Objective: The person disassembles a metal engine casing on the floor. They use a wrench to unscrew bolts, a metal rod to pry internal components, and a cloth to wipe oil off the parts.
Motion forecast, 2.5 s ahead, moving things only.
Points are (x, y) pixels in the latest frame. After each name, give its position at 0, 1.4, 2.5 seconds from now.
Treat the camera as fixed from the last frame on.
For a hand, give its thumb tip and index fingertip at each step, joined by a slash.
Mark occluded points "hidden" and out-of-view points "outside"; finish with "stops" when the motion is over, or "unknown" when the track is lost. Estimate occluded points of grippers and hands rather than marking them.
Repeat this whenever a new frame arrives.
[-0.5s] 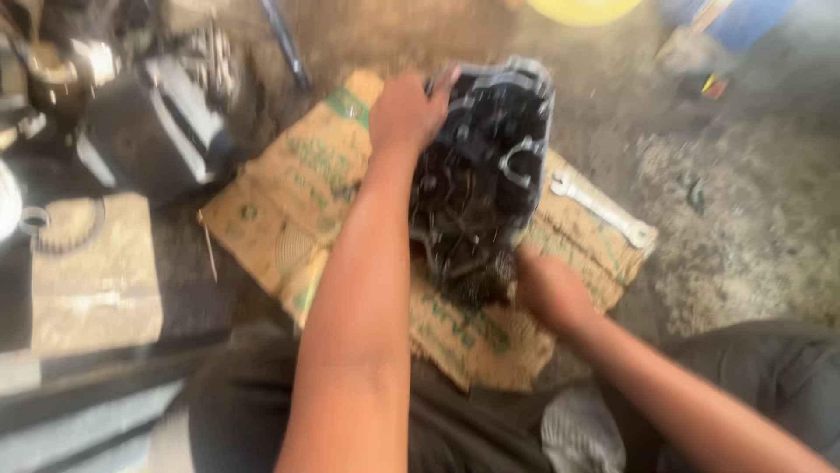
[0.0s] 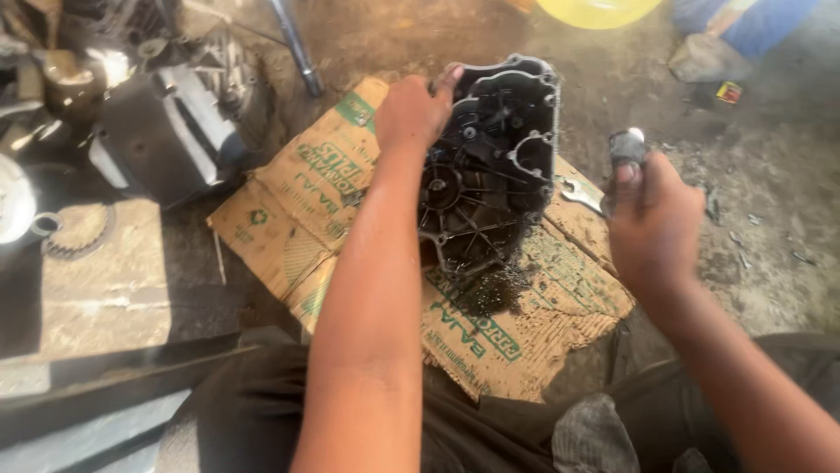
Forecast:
black metal engine casing: (488, 163) (478, 157) (471, 150)
silver open-end wrench: (597, 201) (597, 201) (571, 193)
flat metal scraper blade: (627, 151) (573, 246) (558, 248)
left hand: (456, 75)/(427, 109) (441, 70)/(415, 112) (434, 62)/(416, 103)
right hand: (611, 181)/(604, 197) (616, 235)/(628, 229) (591, 219)/(593, 214)

